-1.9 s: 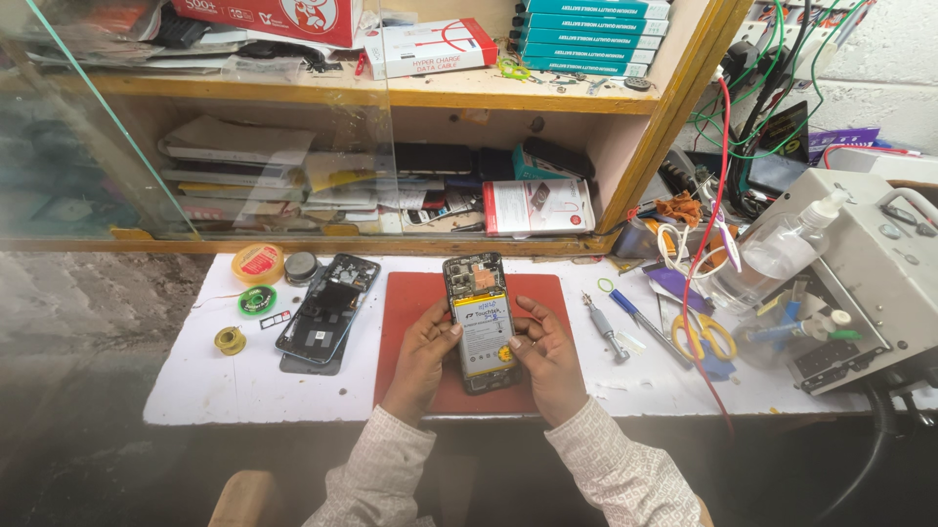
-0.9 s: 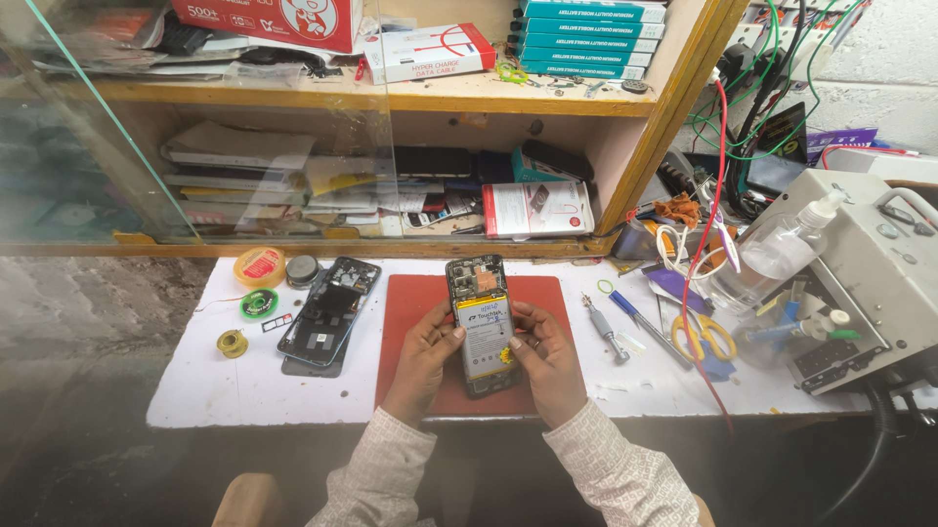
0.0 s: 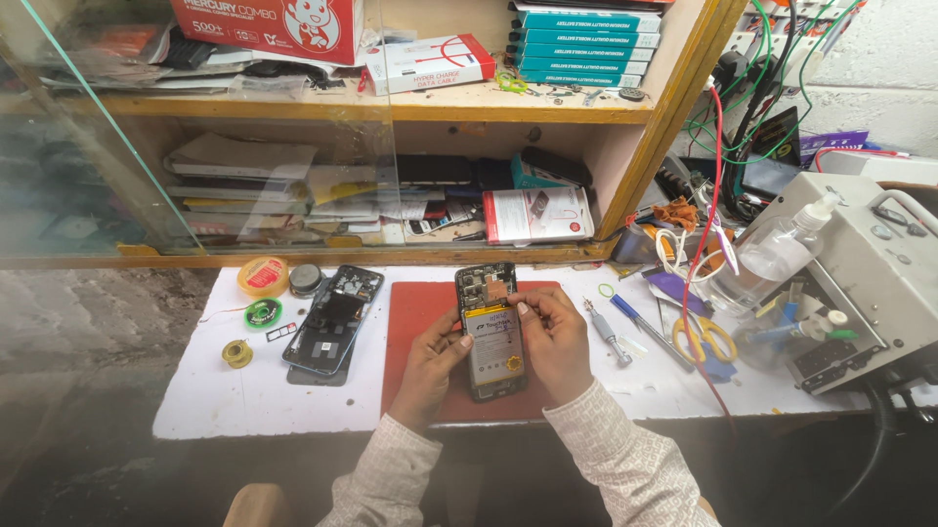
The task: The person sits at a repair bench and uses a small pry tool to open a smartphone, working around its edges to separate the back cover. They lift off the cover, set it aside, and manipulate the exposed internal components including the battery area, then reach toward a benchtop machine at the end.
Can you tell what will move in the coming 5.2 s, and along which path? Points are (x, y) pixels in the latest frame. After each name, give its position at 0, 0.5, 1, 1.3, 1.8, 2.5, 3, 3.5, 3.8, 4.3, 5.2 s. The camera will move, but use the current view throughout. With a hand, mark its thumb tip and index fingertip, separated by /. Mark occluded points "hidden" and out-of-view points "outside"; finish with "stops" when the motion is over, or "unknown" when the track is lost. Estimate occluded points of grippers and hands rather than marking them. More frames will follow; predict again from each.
opened smartphone with exposed battery: (491, 331) (489, 331) (488, 331) (482, 328) (470, 325) (471, 338) stops
silver precision screwdriver: (605, 331) (605, 331) (605, 331) (605, 331) (605, 331) (605, 331) (634, 297) (641, 302) stops
pen with blue cap: (648, 329) (648, 329) (648, 329) (648, 329) (648, 329) (648, 329) (648, 329) (633, 322) (633, 321) (825, 267) (758, 285)
left hand: (469, 339)/(473, 305) (468, 338)/(472, 305) (467, 337)/(471, 303) (460, 333)/(463, 303) (447, 329)/(440, 301) (451, 340)/(442, 311) (446, 341)/(436, 315) stops
right hand: (521, 307)/(511, 301) (518, 304)/(507, 302) (519, 302)/(508, 299) (532, 317)/(524, 308) (516, 345)/(512, 320) (621, 343)/(627, 330) (635, 307)/(643, 299) (638, 327)/(645, 318) (634, 334)/(645, 332) (841, 275)/(835, 274) (599, 385)/(615, 351)

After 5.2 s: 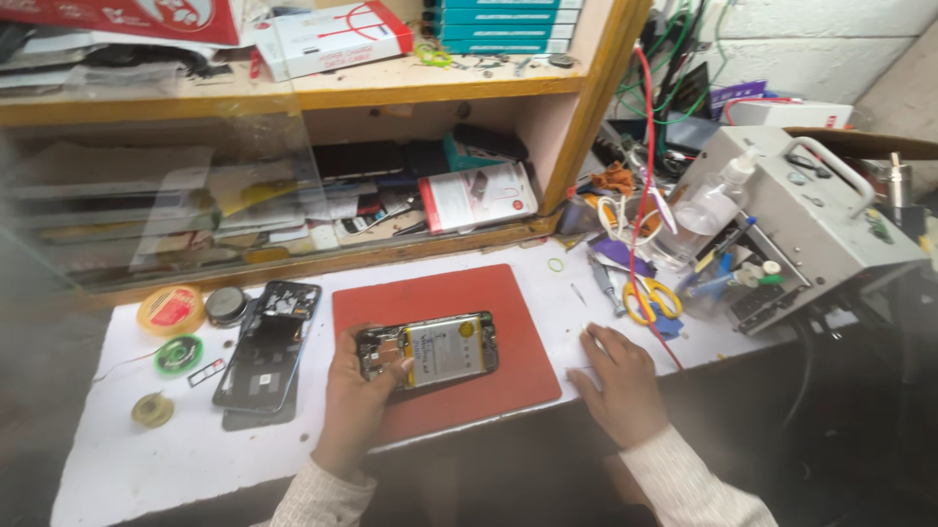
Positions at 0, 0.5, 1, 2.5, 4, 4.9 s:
small flat metal pry tool: (583, 341) (587, 369) (452, 334) (423, 331) (447, 307) (443, 317)
right hand: (572, 374)/(583, 337) (598, 374)/(593, 359) (472, 338)/(464, 324) (437, 332)/(432, 322) (457, 325)/(457, 317) (469, 338)/(459, 323)

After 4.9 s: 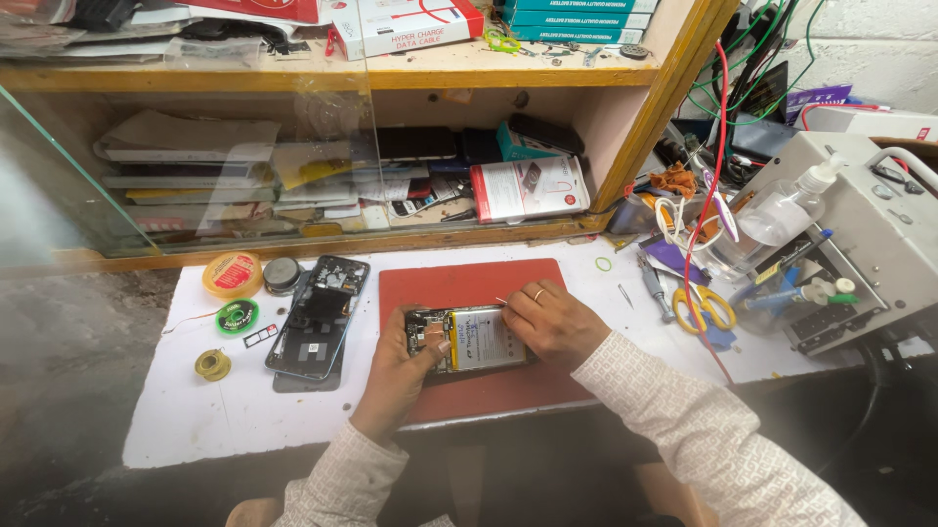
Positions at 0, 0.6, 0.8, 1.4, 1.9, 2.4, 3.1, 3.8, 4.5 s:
small flat metal pry tool: (501, 302) (505, 291) (509, 289) (497, 300) (498, 296) (498, 301) (496, 294) (506, 294) (491, 282)
right hand: (521, 327)/(512, 311) (515, 306)/(513, 296) (519, 312)/(509, 297) (516, 327)/(506, 309) (505, 311)/(503, 303) (507, 324)/(501, 312) (502, 305)/(505, 303) (510, 317)/(509, 303) (499, 301)/(498, 294)

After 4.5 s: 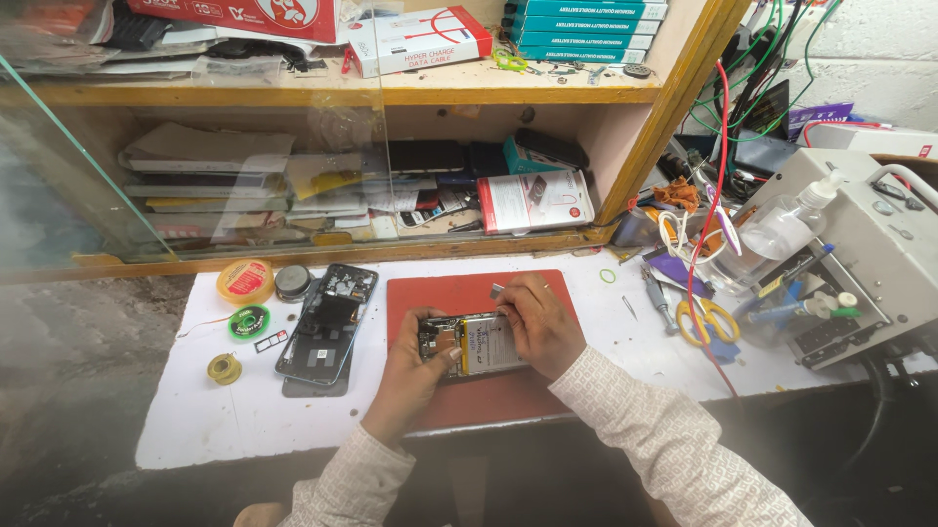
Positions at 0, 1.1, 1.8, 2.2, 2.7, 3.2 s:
opened smartphone with exposed battery: (481, 344) (482, 343) (496, 340) stops
small flat metal pry tool: (498, 290) (539, 261) (771, 339) hidden hidden hidden
right hand: (506, 308)/(505, 302) (533, 266)/(533, 264) (783, 333)/(772, 329) outside outside outside

